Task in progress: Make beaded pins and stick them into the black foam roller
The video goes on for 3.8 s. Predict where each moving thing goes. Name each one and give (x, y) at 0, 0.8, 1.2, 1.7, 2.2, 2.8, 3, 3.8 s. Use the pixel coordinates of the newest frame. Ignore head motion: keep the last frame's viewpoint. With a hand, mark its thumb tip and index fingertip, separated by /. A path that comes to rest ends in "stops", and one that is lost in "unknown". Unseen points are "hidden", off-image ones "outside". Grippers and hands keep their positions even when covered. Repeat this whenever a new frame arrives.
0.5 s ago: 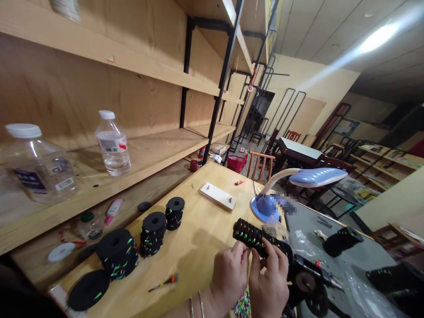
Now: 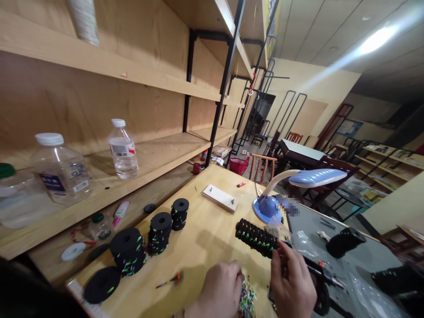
left hand: (239, 272)/(242, 282) (226, 259)/(221, 272) (233, 242)/(234, 244) (247, 253)/(246, 262) (257, 241)/(250, 248) (254, 255)/(246, 261) (252, 260)/(242, 268) (243, 261)/(236, 270)
right hand: (273, 253)/(276, 241) (260, 261)/(261, 248) (260, 270)/(257, 254) (258, 279)/(253, 261) (275, 290)/(271, 275) (254, 246)/(246, 250) (248, 247)/(243, 254) (248, 254)/(246, 260)

